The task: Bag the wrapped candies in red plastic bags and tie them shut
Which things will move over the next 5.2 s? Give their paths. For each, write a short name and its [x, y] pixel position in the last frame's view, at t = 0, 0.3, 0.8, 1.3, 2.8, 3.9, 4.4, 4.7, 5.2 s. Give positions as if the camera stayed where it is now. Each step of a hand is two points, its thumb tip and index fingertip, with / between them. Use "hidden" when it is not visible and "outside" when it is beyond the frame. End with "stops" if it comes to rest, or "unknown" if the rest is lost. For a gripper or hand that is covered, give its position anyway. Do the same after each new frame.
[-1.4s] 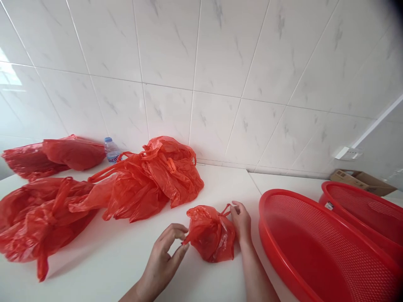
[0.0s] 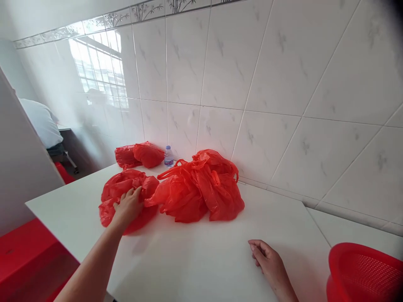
small knotted red plastic bag: [164, 206] [144, 188] stops
red plastic bag for candies: hidden hidden hidden hidden [232, 199] [242, 236] [245, 247] [242, 249] [243, 240]
heap of empty red plastic bags: [200, 188] [200, 188] [215, 182] [214, 182] [213, 177] [211, 185] stops
right hand: [251, 244]/[248, 244] [250, 244]/[247, 245] [240, 233]/[247, 223] [241, 230]/[234, 228] [250, 218]/[251, 211] [247, 243]/[260, 230] [241, 246]/[238, 247] [237, 245]/[241, 253] [282, 244]/[273, 245]

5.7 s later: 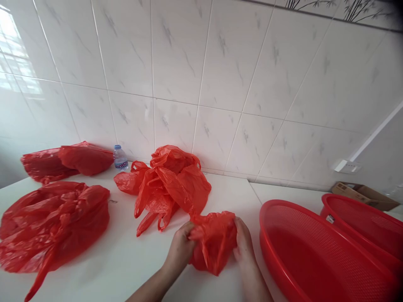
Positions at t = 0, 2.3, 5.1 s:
red plastic bag for candies: [213, 241] [211, 237] [218, 231]
left hand: [197, 236]/[203, 235] [188, 244]/[198, 228] [196, 235]/[202, 227]

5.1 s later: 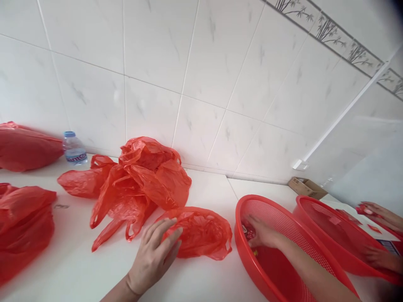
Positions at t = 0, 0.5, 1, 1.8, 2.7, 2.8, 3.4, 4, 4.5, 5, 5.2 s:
red plastic bag for candies: [198, 233] [202, 235] [199, 240] [199, 243] [202, 242] [203, 242] [200, 245] [200, 249] [196, 290] [198, 287] [196, 285]
red plastic colander basket: [286, 252] [286, 252] [286, 252] [286, 252] [301, 262] stops
left hand: [174, 240]/[182, 231] [173, 231]/[175, 214] [170, 227]/[169, 235] [168, 220]/[173, 214] [171, 231]/[168, 209] [171, 232]/[168, 210] [167, 221]/[164, 202] [185, 184]/[180, 193] [218, 230]/[219, 229] [202, 237]/[202, 245] [198, 229]/[194, 236]

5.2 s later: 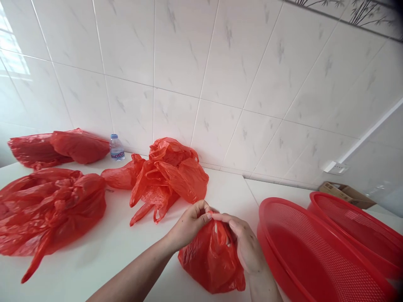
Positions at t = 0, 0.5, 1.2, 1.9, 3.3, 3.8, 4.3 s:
red plastic bag for candies: [212, 258] [209, 227] [204, 237] [189, 262] [94, 196] stops
empty red plastic bag: [122, 175] [122, 175] [122, 175] [122, 175] hidden [125, 132] [212, 226]
left hand: [213, 213]/[210, 219] [213, 199]/[211, 204] [174, 244]/[173, 250] [181, 255]/[190, 247] unknown
right hand: [229, 218]/[214, 218] [222, 201]/[217, 193] [232, 217]/[228, 214] [203, 236]/[197, 231] stops

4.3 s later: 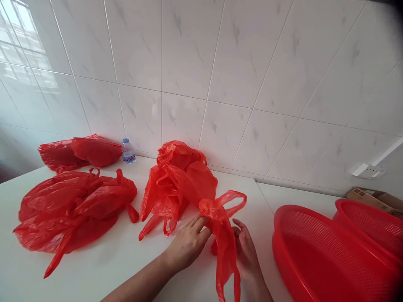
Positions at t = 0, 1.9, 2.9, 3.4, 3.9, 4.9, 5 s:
empty red plastic bag: [222, 235] [213, 259] [220, 250] [221, 247] [220, 251] [223, 245] [222, 247]
left hand: [204, 233]/[213, 234] [198, 233]/[199, 242] [203, 258]/[202, 245] unknown

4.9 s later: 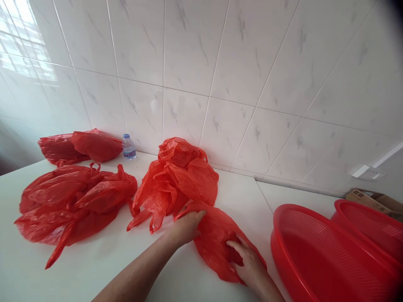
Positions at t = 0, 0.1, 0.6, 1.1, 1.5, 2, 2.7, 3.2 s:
empty red plastic bag: [222, 242] [221, 243] [224, 240] [224, 257] [219, 251] [224, 241] [223, 235] [221, 230]
left hand: [197, 232]/[205, 222] [198, 238]/[207, 225] [196, 219]/[211, 213] [204, 214]/[198, 224] [197, 216]/[206, 220] [197, 214]/[202, 204] [196, 213]/[199, 202] [195, 212]/[198, 203]
right hand: [235, 260]/[227, 242] [237, 261]/[228, 244] [236, 240]/[239, 221] [236, 235]/[230, 234] [235, 215]/[236, 219] [217, 230]/[212, 226] [228, 222]/[225, 219] [230, 221]/[226, 219]

